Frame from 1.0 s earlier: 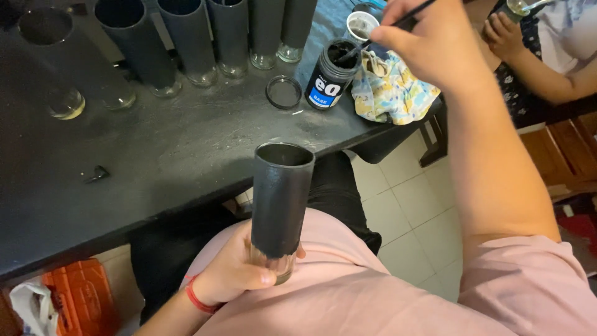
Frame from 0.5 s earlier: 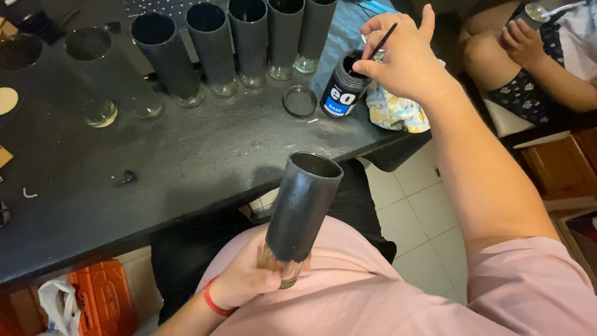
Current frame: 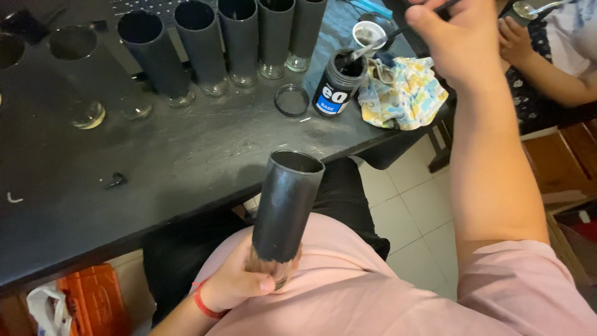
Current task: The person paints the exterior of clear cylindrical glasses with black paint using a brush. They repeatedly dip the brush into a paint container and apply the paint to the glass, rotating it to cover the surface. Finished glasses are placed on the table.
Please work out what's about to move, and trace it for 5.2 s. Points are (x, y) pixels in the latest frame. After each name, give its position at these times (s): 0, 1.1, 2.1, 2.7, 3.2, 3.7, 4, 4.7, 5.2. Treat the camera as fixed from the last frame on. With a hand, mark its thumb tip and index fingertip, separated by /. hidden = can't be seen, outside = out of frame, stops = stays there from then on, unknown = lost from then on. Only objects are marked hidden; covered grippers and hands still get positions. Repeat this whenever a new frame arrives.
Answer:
tall glass partly painted black: (284, 218) (275, 194) (277, 192) (269, 192) (272, 195) (278, 197) (275, 198) (278, 205) (281, 209)
black-handled paintbrush: (404, 29) (389, 237) (385, 233) (380, 255) (384, 255) (401, 259) (409, 217) (415, 203) (433, 197)
left hand: (274, 287)/(294, 257) (255, 249)/(292, 235) (269, 253)/(271, 259) (258, 251)/(269, 259) (262, 254)/(275, 258) (257, 255)/(293, 242) (255, 256)/(290, 243) (253, 263)/(290, 248) (260, 268)/(290, 252)
right hand: (411, 10)/(426, 17) (367, 231)/(371, 217) (377, 232)/(386, 233) (377, 250)/(372, 237) (364, 251)/(356, 235) (385, 252)/(376, 232) (394, 214)/(401, 206) (395, 201)/(402, 200) (408, 196)/(413, 186)

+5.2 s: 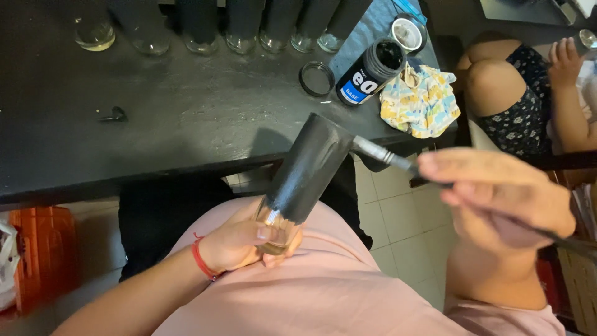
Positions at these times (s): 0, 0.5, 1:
left hand: (275, 236)/(299, 227) (286, 241)/(292, 230) (288, 243)/(295, 230)
right hand: (445, 194)/(461, 183) (463, 202)/(476, 188) (466, 209)/(476, 195)

